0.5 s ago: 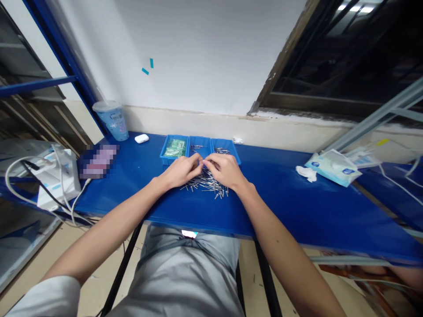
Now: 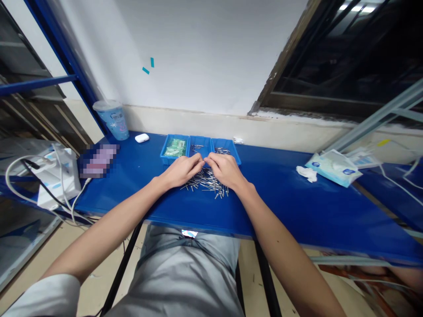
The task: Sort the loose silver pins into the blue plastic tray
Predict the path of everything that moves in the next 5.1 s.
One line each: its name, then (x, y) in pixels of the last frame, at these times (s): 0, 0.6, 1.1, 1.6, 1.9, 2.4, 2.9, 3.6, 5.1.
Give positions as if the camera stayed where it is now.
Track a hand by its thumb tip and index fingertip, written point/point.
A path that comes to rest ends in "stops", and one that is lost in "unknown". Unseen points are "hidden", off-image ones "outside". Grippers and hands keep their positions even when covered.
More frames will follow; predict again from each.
silver pin: (204, 160) (204, 160) (204, 160) (204, 160) (204, 160) (204, 158) (204, 160) (202, 161) (237, 139)
left hand: (205, 163)/(198, 168) (205, 164)/(200, 169) (205, 165)/(199, 170) (205, 166)/(199, 169) (205, 166)/(200, 169) (202, 160)/(200, 163) (204, 161)/(200, 166) (202, 162)/(200, 167) (201, 173)/(202, 170)
right hand: (205, 159)/(209, 167) (205, 159)/(210, 168) (205, 159)/(210, 169) (205, 158)/(210, 169) (204, 159)/(210, 169) (206, 158)/(204, 158) (206, 159)/(210, 167) (205, 159)/(205, 165) (238, 139)/(237, 137)

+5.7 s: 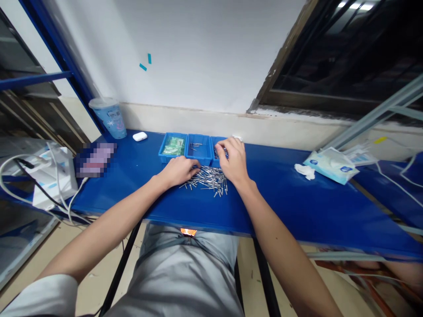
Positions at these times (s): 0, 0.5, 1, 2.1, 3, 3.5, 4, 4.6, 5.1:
left hand: (198, 170)/(199, 168) (199, 168)/(199, 169) (201, 159)/(199, 159) (201, 160)/(200, 162) (201, 160)/(201, 163) (201, 160)/(202, 163) (201, 160)/(201, 163) (201, 160)/(200, 164) (200, 159)/(200, 160)
right hand: (217, 146)/(215, 150) (215, 147)/(213, 152) (205, 157)/(202, 162) (205, 157)/(203, 161) (204, 157)/(203, 163) (204, 157)/(202, 162) (203, 157)/(204, 164) (202, 158)/(206, 167) (204, 157)/(202, 160)

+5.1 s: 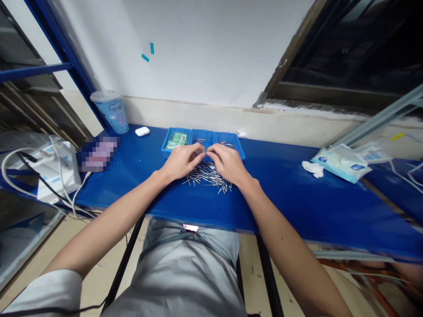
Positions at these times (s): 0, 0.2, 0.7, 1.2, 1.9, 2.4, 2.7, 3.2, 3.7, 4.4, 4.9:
silver pin: (206, 152) (206, 153) (206, 154) (206, 154) (208, 151) (238, 128) hidden hidden hidden hidden hidden
left hand: (205, 155)/(204, 156) (205, 155)/(204, 156) (205, 156)/(203, 157) (205, 156)/(204, 157) (205, 151)/(202, 156) (205, 167)/(205, 166) (202, 167)/(204, 169) (204, 167)/(204, 167) stops
right hand: (209, 153)/(206, 156) (209, 153)/(206, 156) (209, 153)/(208, 156) (209, 154)/(208, 157) (213, 148)/(211, 153) (243, 132)/(242, 129) (235, 137)/(237, 128) (211, 151)/(207, 152) (211, 153)/(206, 153) stops

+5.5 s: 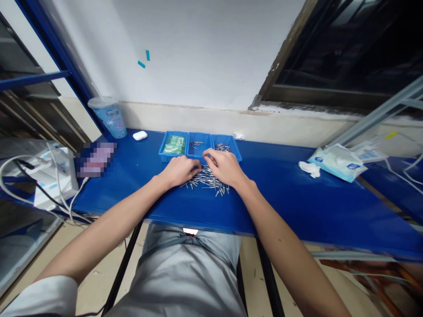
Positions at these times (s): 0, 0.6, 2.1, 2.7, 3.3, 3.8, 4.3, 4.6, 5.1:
left hand: (199, 169)/(198, 169) (202, 160)/(199, 160) (201, 161)/(201, 163) (201, 156)/(201, 157) (201, 155)/(199, 160) stops

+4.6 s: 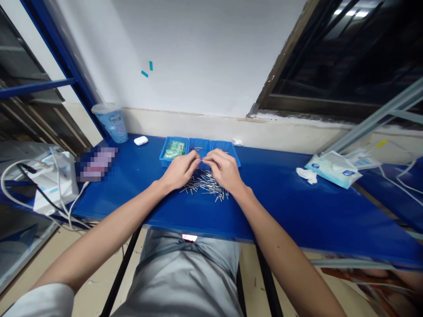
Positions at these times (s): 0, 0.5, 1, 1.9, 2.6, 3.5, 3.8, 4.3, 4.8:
silver pin: (202, 160) (203, 161) (236, 139) hidden hidden hidden hidden hidden hidden
left hand: (200, 160)/(198, 166) (202, 162)/(200, 168) (200, 175)/(199, 178) (200, 166)/(200, 167) (202, 166)/(200, 168) (201, 163)/(201, 165) (202, 163)/(202, 167) (201, 163)/(200, 167) (199, 159)/(198, 163)
right hand: (206, 160)/(203, 165) (204, 160)/(206, 170) (244, 143)/(237, 147) (207, 163)/(205, 164) (204, 162)/(203, 165) (205, 162)/(200, 163) (205, 160)/(203, 165) (208, 160)/(205, 162) (212, 156)/(209, 159)

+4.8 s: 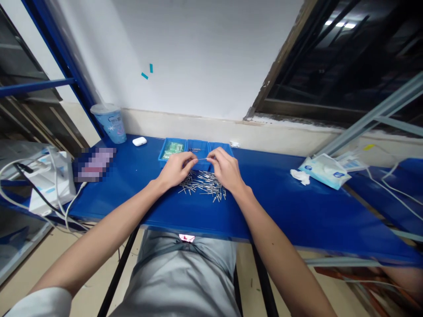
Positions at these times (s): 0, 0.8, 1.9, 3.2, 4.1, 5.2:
left hand: (197, 160)/(196, 164) (199, 178)/(198, 180) (201, 166)/(200, 170) stops
right hand: (210, 157)/(208, 160) (225, 150)/(219, 160) (205, 163)/(202, 165) stops

